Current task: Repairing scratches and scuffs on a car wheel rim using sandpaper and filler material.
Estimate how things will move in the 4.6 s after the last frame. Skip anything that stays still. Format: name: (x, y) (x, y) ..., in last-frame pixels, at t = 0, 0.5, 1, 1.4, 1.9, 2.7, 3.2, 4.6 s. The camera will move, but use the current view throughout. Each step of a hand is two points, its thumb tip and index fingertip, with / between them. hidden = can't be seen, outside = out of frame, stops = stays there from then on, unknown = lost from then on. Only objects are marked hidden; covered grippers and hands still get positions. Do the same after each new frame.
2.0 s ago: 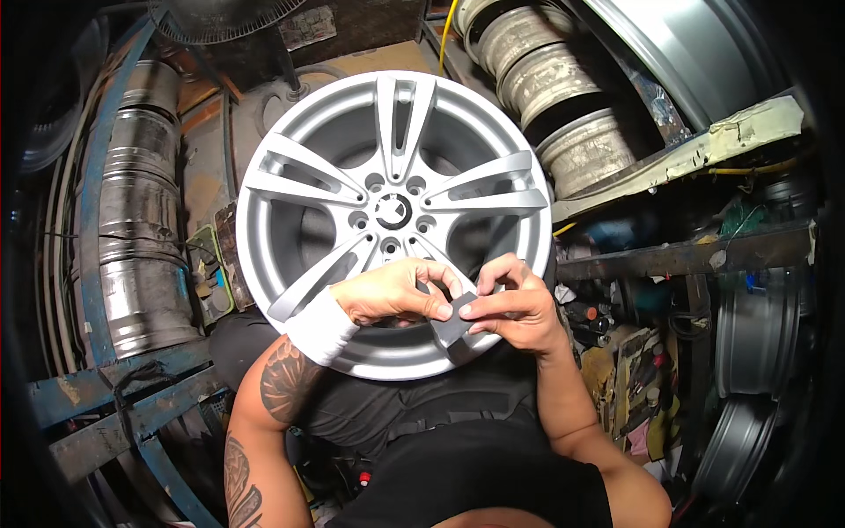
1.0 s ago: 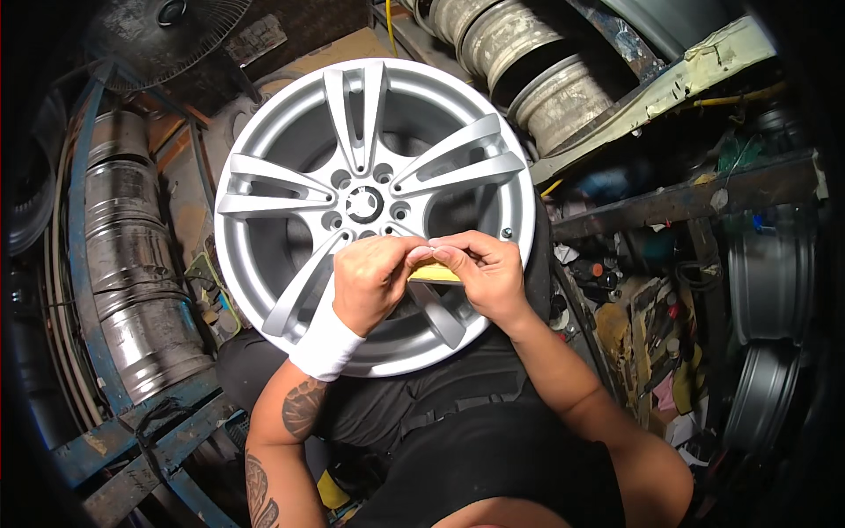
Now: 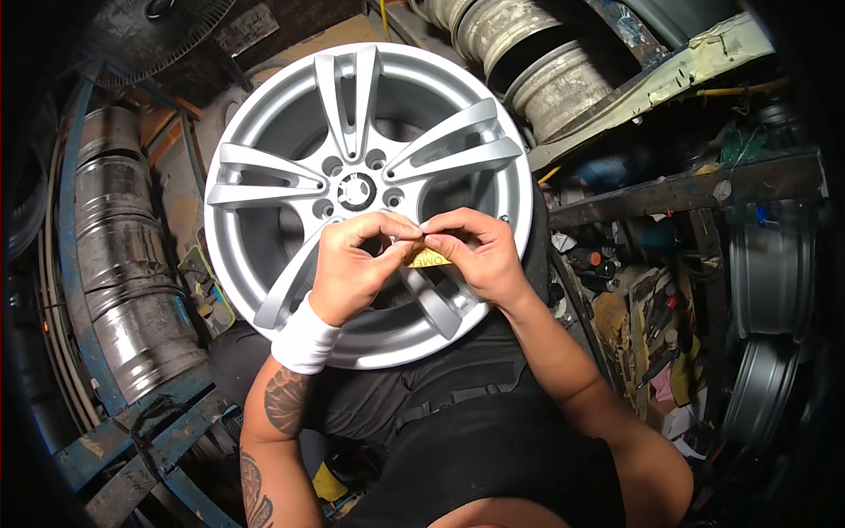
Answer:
small folded piece of grey sandpaper with yellow backing: (426, 255) (421, 245) (433, 240) (430, 250) (435, 251) (445, 249) (480, 313) (472, 318)
left hand: (412, 239)/(416, 231) (412, 229)/(409, 227) (413, 234)/(402, 212) (421, 247)/(413, 202) (424, 254)/(413, 216) (433, 246)/(421, 230) (439, 263)/(417, 195) (425, 258)/(427, 216)
right hand: (429, 234)/(422, 227) (431, 228)/(425, 223) (428, 242)/(425, 232) (441, 257)/(428, 243) (446, 251)/(443, 246) (454, 251)/(453, 247) (483, 314)/(481, 307) (472, 316)/(480, 314)

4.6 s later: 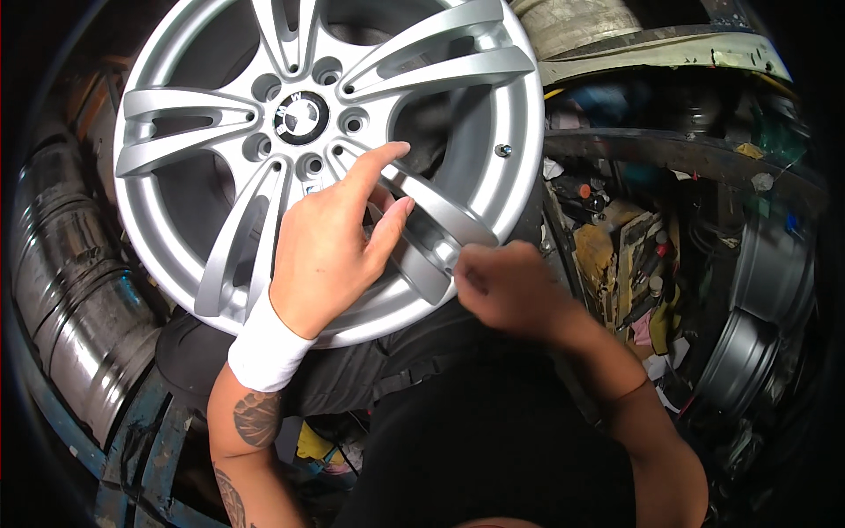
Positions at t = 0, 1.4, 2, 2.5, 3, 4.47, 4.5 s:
left hand: (400, 204)/(402, 146) (397, 241)/(409, 224) (401, 269)/(417, 245) (400, 270)/(417, 244) (411, 296)/(429, 249) (463, 289)/(474, 226) (466, 293)/(476, 229)
right hand: (460, 270)/(470, 268) (460, 271)/(470, 269) (457, 275)/(474, 279) (460, 274)/(472, 279) (464, 297)/(475, 296) (469, 244)/(453, 248) (471, 248)/(452, 252)

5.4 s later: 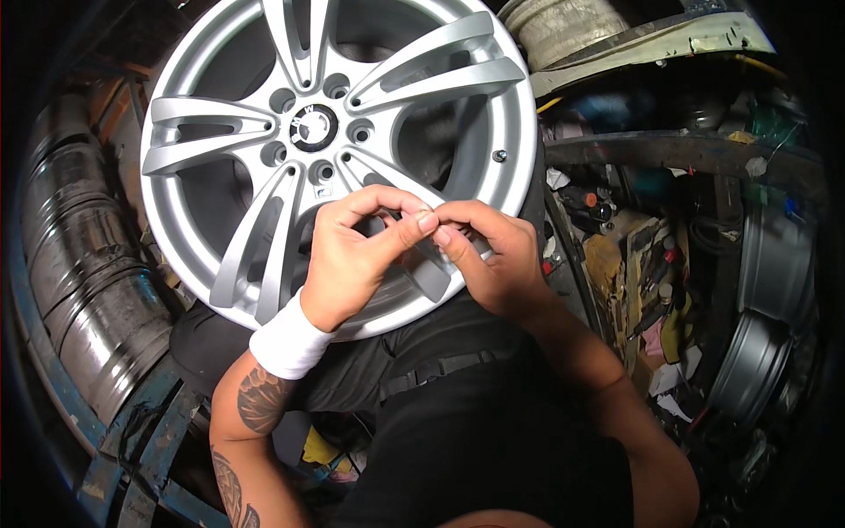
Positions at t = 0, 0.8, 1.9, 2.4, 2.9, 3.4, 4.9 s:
small folded piece of grey sandpaper with yellow backing: (436, 219) (470, 264) (469, 263) (459, 276) (465, 271) (470, 265) (458, 254)
left hand: (432, 221)/(427, 212) (422, 211)/(412, 173) (411, 216)/(410, 175) (412, 228)/(418, 201) (417, 236)/(419, 209) (404, 259)/(418, 227) (448, 255)/(439, 248)
right hand: (439, 230)/(432, 217) (460, 269)/(473, 271) (464, 266)/(474, 263) (454, 274)/(458, 267) (462, 274)/(468, 265) (457, 271)/(462, 266) (469, 253)/(460, 254)

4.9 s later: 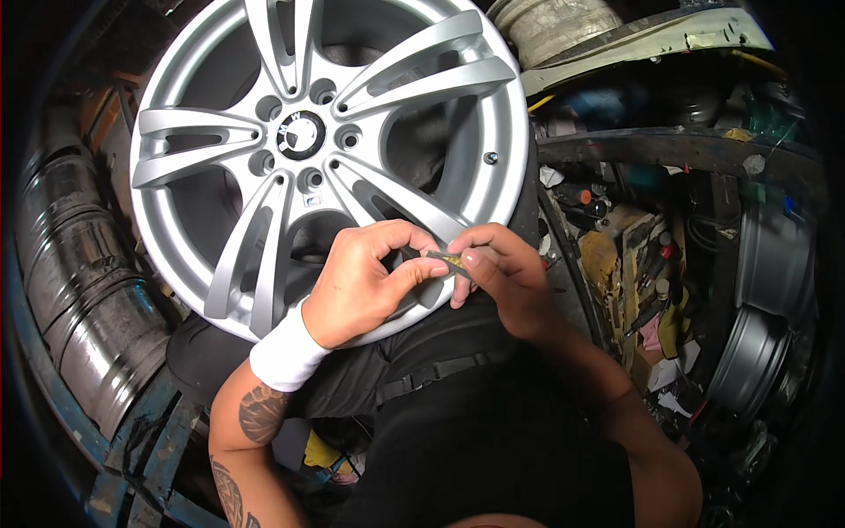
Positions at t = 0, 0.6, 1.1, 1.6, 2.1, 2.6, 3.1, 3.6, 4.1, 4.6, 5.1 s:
small folded piece of grey sandpaper with yellow backing: (450, 260) (441, 256) (457, 278) (449, 266) (453, 275) (459, 283) (454, 278) (453, 277) (461, 278) (461, 283) (465, 268)
left hand: (440, 261)/(431, 254) (437, 264)/(428, 254) (399, 268)/(406, 255) outside/(552, 524) (426, 428)/(481, 415) (435, 399)/(452, 379) (431, 385)/(439, 374) (428, 380)/(441, 367) (424, 374)/(429, 362) (420, 367)/(419, 356) (434, 308)/(432, 278)
right hand: (461, 259)/(452, 260) (464, 264)/(456, 258) (453, 273)/(467, 274) (459, 269)/(461, 261) (445, 279)/(451, 276) (449, 283)/(457, 281) (453, 285)/(460, 284) (450, 285)/(452, 277) (457, 282)/(461, 279) (447, 281)/(452, 278) (480, 276)/(467, 262)

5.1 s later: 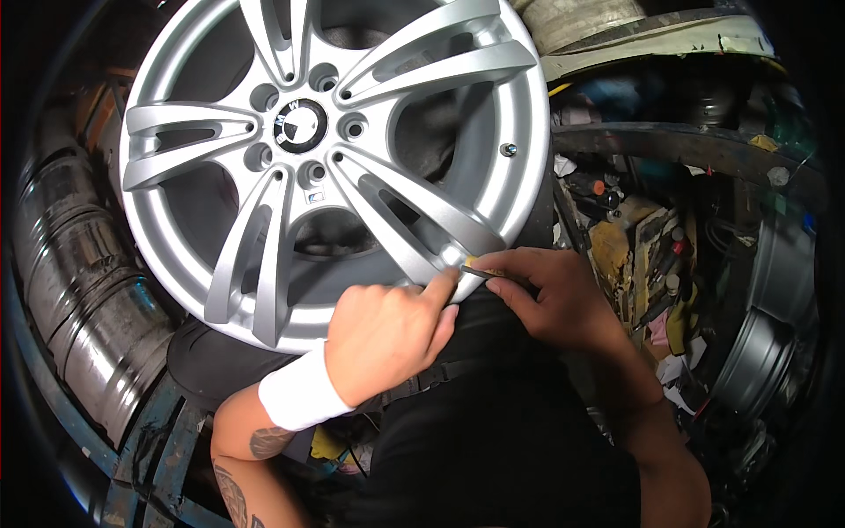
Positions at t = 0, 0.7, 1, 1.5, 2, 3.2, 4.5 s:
small folded piece of grey sandpaper with yellow backing: (481, 269) (466, 287) (469, 281) (465, 268) (470, 261) (477, 254) (473, 255)
left hand: (446, 310)/(444, 277) (416, 328)/(401, 318) (416, 336)/(402, 322) (395, 288)/(384, 276) (369, 250)/(359, 240) (380, 246)/(358, 243) (371, 238)/(347, 235)
right hand: (496, 278)/(483, 263) (465, 285)/(466, 278) (471, 281)/(473, 277) (489, 266)/(469, 258) (483, 266)/(484, 259) (504, 257)/(489, 249) (495, 261)/(478, 253)

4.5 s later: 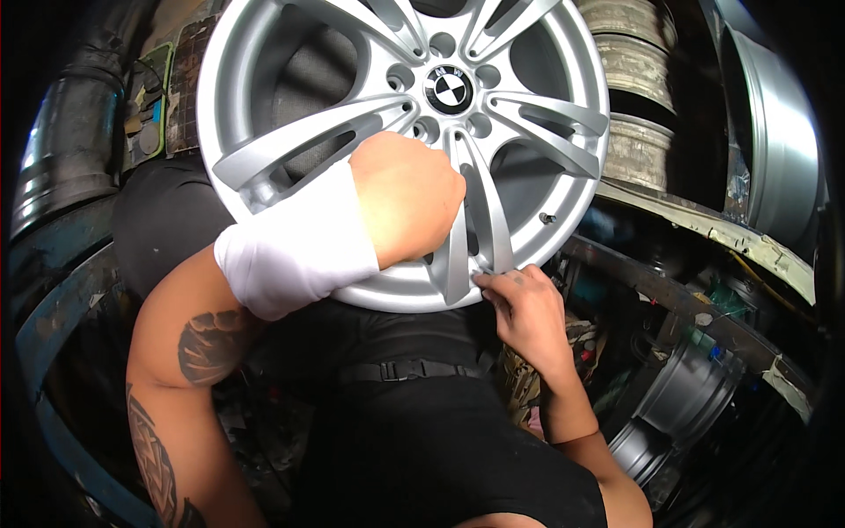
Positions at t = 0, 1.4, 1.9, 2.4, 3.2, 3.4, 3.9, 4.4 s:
small folded piece of grey sandpaper with yellow backing: (478, 276) (471, 279) (473, 279) (481, 291) (479, 281) (510, 299) (470, 282) (472, 275)
left hand: (436, 213)/(411, 197) (425, 162)/(399, 148) (426, 162)/(398, 152) (436, 214)/(410, 203) (429, 274)/(429, 255) (436, 295)/(452, 270) (444, 289)/(456, 273) (445, 280)/(457, 258)
right hand: (493, 289)/(483, 277) (495, 293)/(478, 278) (492, 288)/(485, 281) (502, 298)/(492, 286) (497, 292)/(493, 287) (508, 319)/(505, 303) (487, 293)/(481, 280) (486, 295)/(483, 291)

